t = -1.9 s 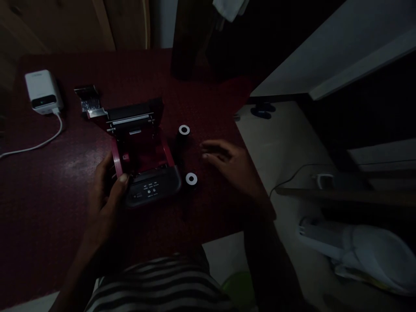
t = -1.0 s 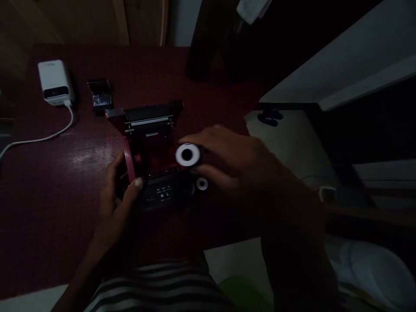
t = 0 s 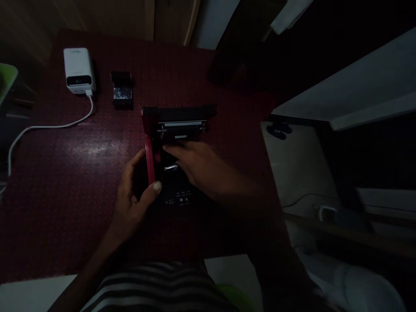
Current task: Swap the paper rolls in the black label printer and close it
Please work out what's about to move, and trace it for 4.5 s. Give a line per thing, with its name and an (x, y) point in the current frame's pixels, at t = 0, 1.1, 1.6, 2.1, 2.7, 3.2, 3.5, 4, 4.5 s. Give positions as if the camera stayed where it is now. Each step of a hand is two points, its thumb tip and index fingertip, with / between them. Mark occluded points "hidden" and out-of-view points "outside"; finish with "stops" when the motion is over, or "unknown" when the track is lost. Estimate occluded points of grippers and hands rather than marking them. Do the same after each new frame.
black and red label printer: (178, 160) (179, 170) (178, 170) (180, 170) (180, 168) (179, 162) stops
black paper roll with white ends: (174, 159) hidden hidden hidden hidden (179, 165) (173, 160) (173, 156) (237, 141)
left hand: (160, 178)/(148, 149) (158, 166)/(143, 140) (159, 170)/(149, 145) (156, 184)/(150, 154) stops
right hand: (178, 160)/(158, 160) (192, 189)/(176, 196) (185, 190)/(173, 188) (227, 188)/(223, 178) (210, 188)/(208, 174) (212, 170)/(196, 165) (172, 152)/(161, 157) (174, 159)/(160, 155) (227, 146)/(232, 136)

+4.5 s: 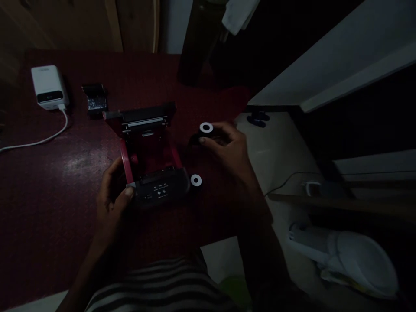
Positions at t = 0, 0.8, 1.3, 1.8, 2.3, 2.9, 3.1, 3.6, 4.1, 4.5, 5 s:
black paper roll with white ends: (205, 133) (196, 146) stops
black paper roll with white ends: (195, 183) (196, 182) (172, 161) (149, 158) (149, 159) (150, 160) (151, 159) hidden hidden hidden hidden
left hand: (134, 182)/(125, 156) (132, 182)/(125, 159) (133, 183)/(126, 157) (133, 184)/(125, 157) (132, 184)/(124, 157) (123, 168)/(117, 148) (102, 131)/(100, 115) (120, 134)/(115, 132) (137, 169)/(130, 152) (130, 178)/(126, 157) (133, 186)/(128, 161)
right hand: (198, 139)/(202, 129) (197, 187)/(193, 174) (185, 164)/(165, 151) (151, 154)/(144, 158) unknown

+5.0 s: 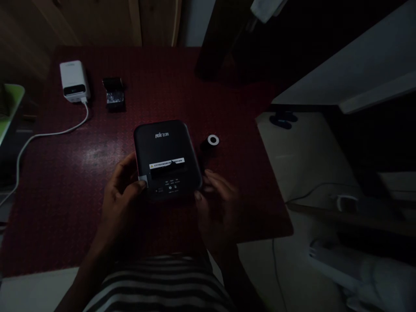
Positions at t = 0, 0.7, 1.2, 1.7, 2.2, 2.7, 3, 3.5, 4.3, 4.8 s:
black paper roll with white ends: (211, 144) (211, 144) (211, 144) (211, 144) (211, 144) (211, 144) (211, 145) (166, 157) (160, 153) (158, 155)
black paper roll with white ends: hidden (166, 157) (164, 152) (174, 159) (208, 179) stops
left hand: (144, 178)/(141, 154) (146, 177)/(140, 152) (146, 179)/(140, 152) (145, 180)/(138, 153) (146, 177)/(140, 154) (146, 178)/(139, 154) (147, 179)/(140, 154) (147, 181)/(139, 153) (148, 181)/(140, 152) (126, 124)/(124, 102)
right hand: (197, 192)/(204, 176) (195, 189)/(199, 171) (162, 149)/(153, 152) (177, 157)/(165, 152) (206, 183)/(202, 170) (220, 156)/(221, 140) (208, 150)/(208, 139) (179, 160)/(164, 157) (171, 156)/(147, 160) (169, 166)/(160, 175)

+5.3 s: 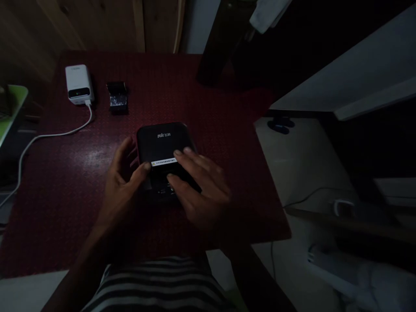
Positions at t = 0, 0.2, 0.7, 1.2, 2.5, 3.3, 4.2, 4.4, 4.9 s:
black and red label printer: (166, 161) (168, 161) (167, 162) (171, 162) (169, 154) stops
black paper roll with white ends: hidden hidden hidden hidden (167, 154) (165, 153) (212, 142) stops
black paper roll with white ends: (208, 181) (208, 181) (208, 181) (208, 181) (208, 181) (208, 181) (208, 181) (208, 181) (217, 181)
left hand: (153, 158)/(139, 136) (154, 162)/(147, 142) (148, 168)/(143, 146) (150, 178)/(146, 152) (157, 185)/(143, 153) (156, 185)/(142, 151) (154, 182)/(141, 150) (154, 183)/(141, 151) (156, 182)/(144, 151)
right hand: (176, 178)/(166, 179) (177, 178)/(165, 176) (183, 182)/(169, 170) (211, 186)/(202, 177) (161, 147)/(153, 152) (167, 156)/(158, 151) (206, 148)/(210, 136) (216, 159)/(218, 147) (213, 184)/(211, 174)

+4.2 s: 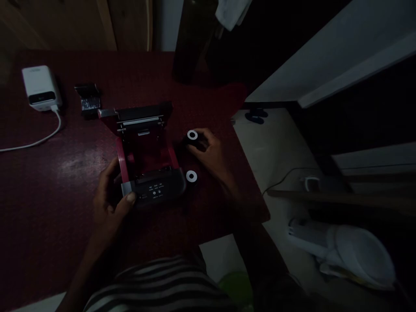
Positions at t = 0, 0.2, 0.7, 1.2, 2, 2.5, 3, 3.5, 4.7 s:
black paper roll with white ends: (190, 179) (190, 179) (198, 177) (150, 158) (149, 160) (146, 161) hidden hidden (150, 164)
left hand: (134, 188)/(118, 156) (135, 188)/(118, 157) (136, 188)/(121, 156) (136, 190)/(122, 159) (136, 189)/(122, 159) (99, 145)/(95, 123) (124, 156)/(112, 136) (132, 167)/(122, 146) (129, 181)/(126, 158)
right hand: (186, 146)/(189, 134) (197, 156)/(198, 143) (195, 181)/(193, 171) (152, 154)/(145, 160) (152, 163)/(129, 170) (154, 163)/(146, 176) (155, 178)/(147, 183) (156, 182)/(146, 183) (179, 187)/(179, 170)

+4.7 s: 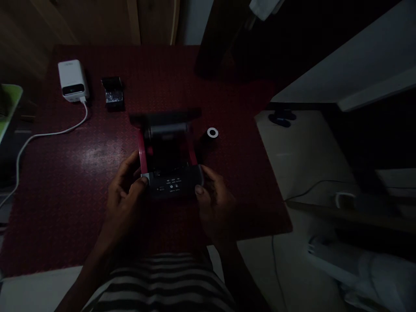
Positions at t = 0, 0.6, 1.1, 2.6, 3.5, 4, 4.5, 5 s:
black paper roll with white ends: (210, 137) (210, 137) (210, 137) (209, 134) (168, 149) (165, 152) (164, 153) hidden
black paper roll with white ends: (168, 158) (166, 152) (167, 150) (206, 173) hidden hidden hidden hidden
left hand: (148, 173)/(145, 150) (146, 178)/(142, 151) (147, 178)/(141, 152) (144, 178)/(139, 150) (145, 179)/(141, 151) (146, 179)/(141, 152) (128, 151)/(126, 132) (144, 133)/(141, 124)
right hand: (196, 184)/(196, 167) (164, 147)/(154, 150) (166, 152)/(155, 149) (205, 140)/(206, 130) (168, 147)/(159, 151) (170, 157)/(148, 162) (169, 167)/(164, 176) (178, 175)/(162, 181)

